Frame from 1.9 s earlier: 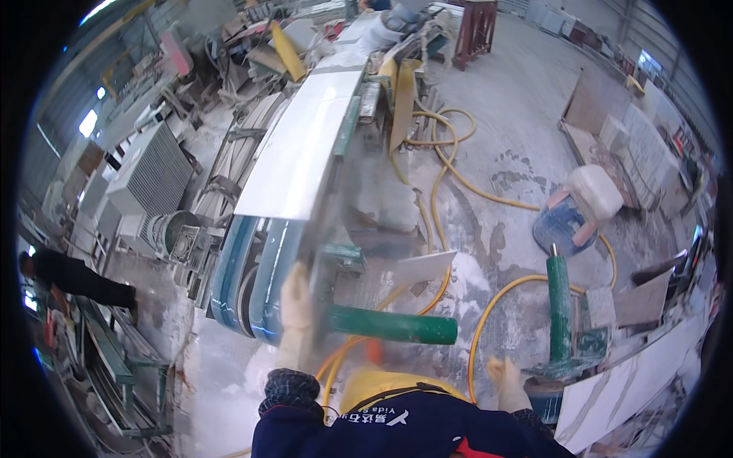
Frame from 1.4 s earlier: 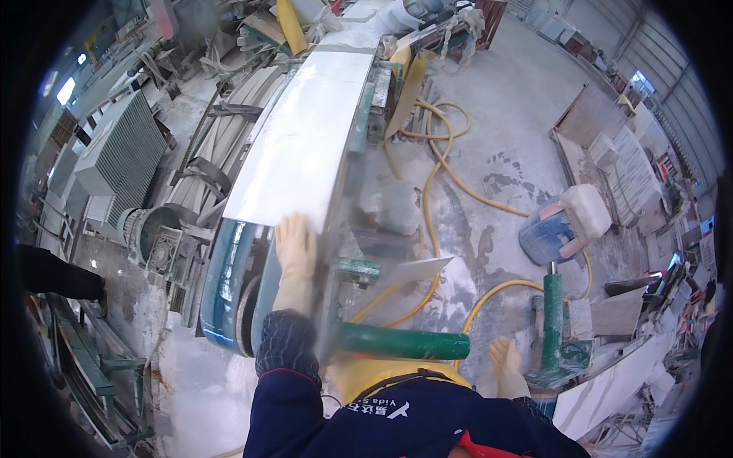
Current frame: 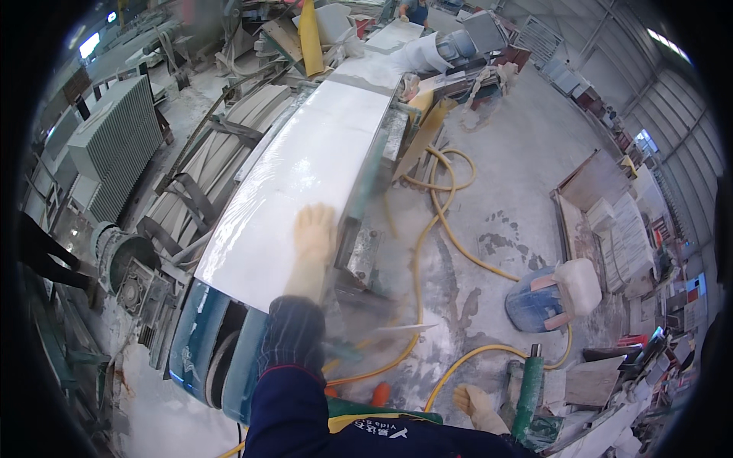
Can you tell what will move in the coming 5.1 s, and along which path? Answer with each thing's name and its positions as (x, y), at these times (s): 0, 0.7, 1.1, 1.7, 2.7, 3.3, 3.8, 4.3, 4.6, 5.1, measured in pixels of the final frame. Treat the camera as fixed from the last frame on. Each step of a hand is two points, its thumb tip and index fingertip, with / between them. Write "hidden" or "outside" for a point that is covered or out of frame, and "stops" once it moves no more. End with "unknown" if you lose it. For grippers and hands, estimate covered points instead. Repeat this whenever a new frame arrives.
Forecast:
square white stone tile: (263, 243) (263, 257) (258, 263) (255, 261) (255, 267) (253, 271) (251, 276) (250, 279) (249, 281) (248, 285)
left hand: (333, 227)/(329, 209) (263, 308)/(257, 288) (261, 304)/(258, 284) (269, 309)/(270, 291) (265, 318)/(267, 300) (263, 323)/(264, 305) (263, 326)/(263, 309) (262, 331)/(262, 313) unknown
right hand: (466, 386)/(459, 387) (441, 393)/(436, 394) (431, 388)/(426, 387) (423, 390)/(416, 391) stops

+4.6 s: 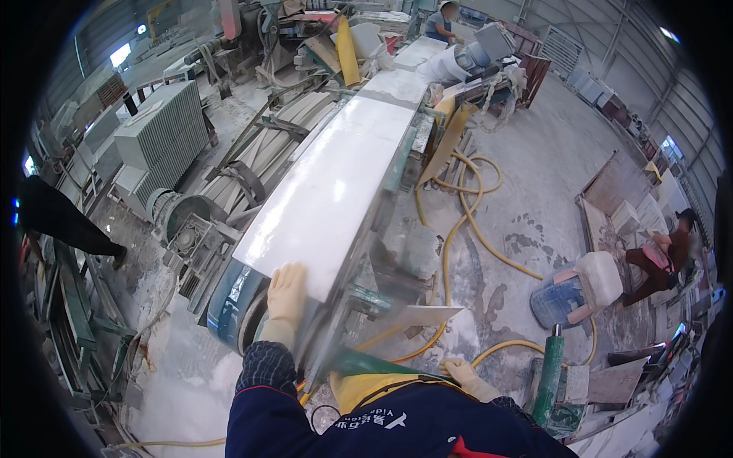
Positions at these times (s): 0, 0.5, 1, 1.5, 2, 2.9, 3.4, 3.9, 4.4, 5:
square white stone tile: (296, 238) (294, 242) (293, 244) (292, 245) (292, 249) (285, 254) (297, 257) (294, 261) (282, 266) (289, 272)
right hand: (444, 363)/(439, 362) (444, 363)/(439, 362) (443, 363)/(439, 362) (442, 364)/(439, 362) (443, 363)/(437, 361) (447, 364)/(441, 363) (461, 368)/(457, 364) (456, 366)/(452, 363) (448, 366)/(444, 363) (445, 368)/(440, 363)

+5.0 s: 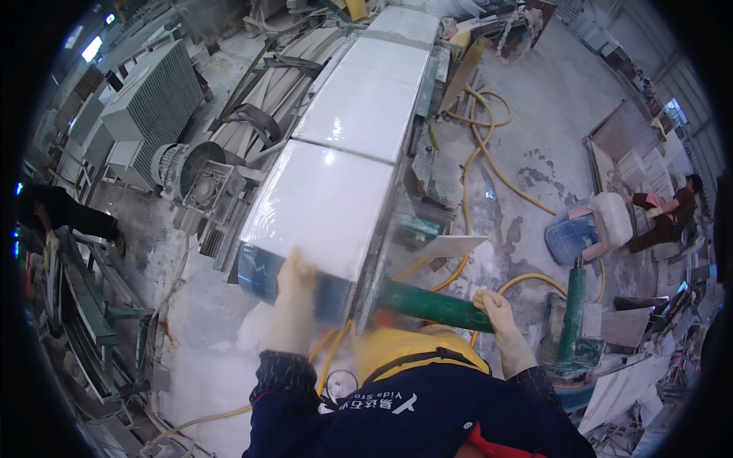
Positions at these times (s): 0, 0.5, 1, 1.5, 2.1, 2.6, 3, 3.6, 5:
square white stone tile: (321, 208) (303, 256) (308, 257) (313, 261) (302, 266) (300, 265) (381, 261) (576, 399) (579, 413)
left hand: (291, 249)/(297, 259) (260, 297)/(246, 295) (275, 220)/(261, 200) (275, 209)/(265, 191) (243, 306)/(231, 288) (307, 301)/(315, 297) (332, 248)/(333, 245) (567, 345)/(555, 345) (546, 379)/(567, 379)
right hand: (484, 297)/(478, 293) (475, 286)/(468, 283) (486, 295)/(481, 291) (485, 296)/(480, 291) (423, 254)/(414, 248) (360, 251)/(368, 244) (401, 301)/(404, 294) (526, 434)/(517, 433) (528, 433)/(544, 431)

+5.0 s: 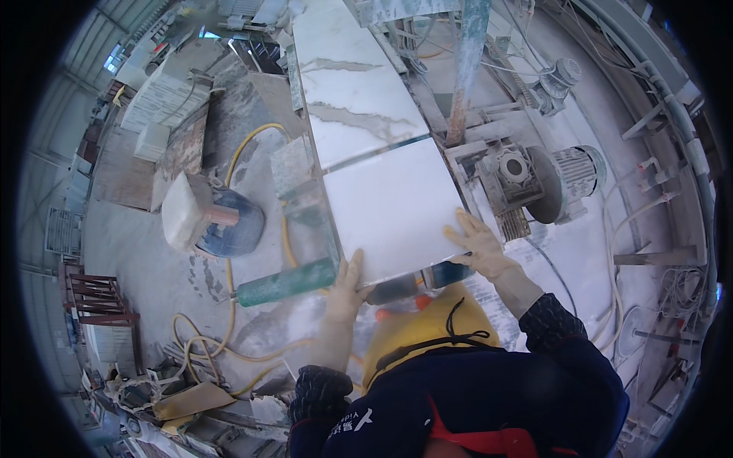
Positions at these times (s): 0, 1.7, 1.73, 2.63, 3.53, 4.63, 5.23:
square white stone tile: (396, 211) (341, 234) stops
left hand: (371, 287)/(357, 252) outside outside outside outside outside outside
right hand: (455, 260)/(446, 231) (385, 341)/(389, 337) (386, 339)/(390, 335) (406, 333)/(411, 327) (342, 390)/(342, 383) (338, 386)/(341, 379) (342, 383)/(344, 377)

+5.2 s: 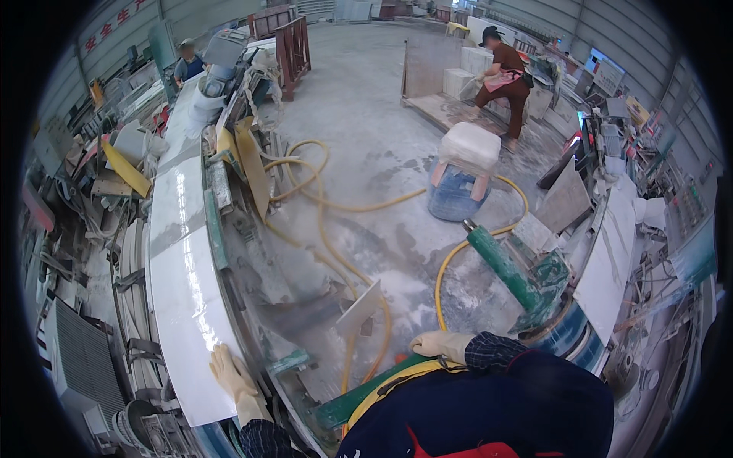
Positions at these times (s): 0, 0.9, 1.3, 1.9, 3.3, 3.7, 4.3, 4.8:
square white stone tile: (200, 369) (203, 376) (203, 379) (206, 382) (210, 391) (221, 399) (227, 395) (224, 404)
left hand: (232, 359)/(223, 346) (235, 364)/(224, 352) (235, 367)/(225, 355) (235, 372)/(227, 360) (261, 383)/(242, 369) (235, 439)/(215, 432) (207, 426)/(191, 419) outside/(239, 457)

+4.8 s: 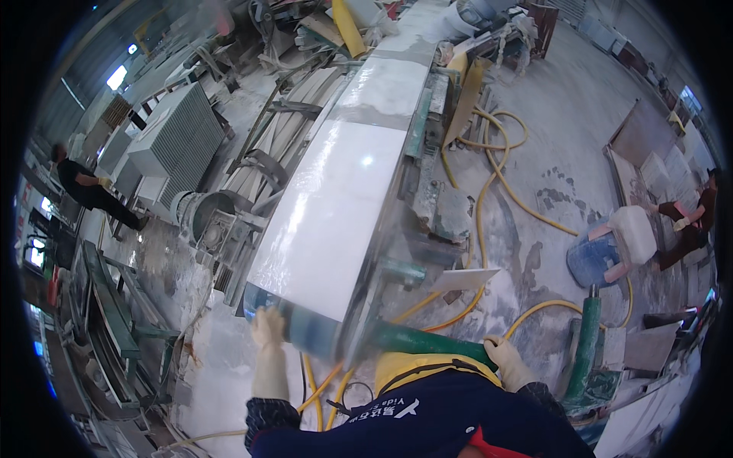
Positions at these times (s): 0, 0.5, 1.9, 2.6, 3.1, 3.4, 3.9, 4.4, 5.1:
square white stone tile: (309, 254) (309, 258) (552, 358) (550, 386) (549, 383) (550, 389) (567, 395) (571, 398) (578, 445)
left hand: (261, 307)/(266, 302) (265, 290)/(270, 283) (503, 386)/(511, 369) (502, 397)/(511, 389) (499, 389)/(507, 386) (503, 391)/(512, 388) (510, 391)/(522, 385) (557, 380)/(560, 378) (595, 412)/(591, 408)
right hand: (486, 342)/(485, 338) (495, 341)/(493, 336) (580, 349)/(597, 333) (609, 372)/(625, 375) (607, 399)/(613, 391) (604, 396)/(611, 406) (591, 392)/(614, 399) (522, 456)/(520, 440) outside

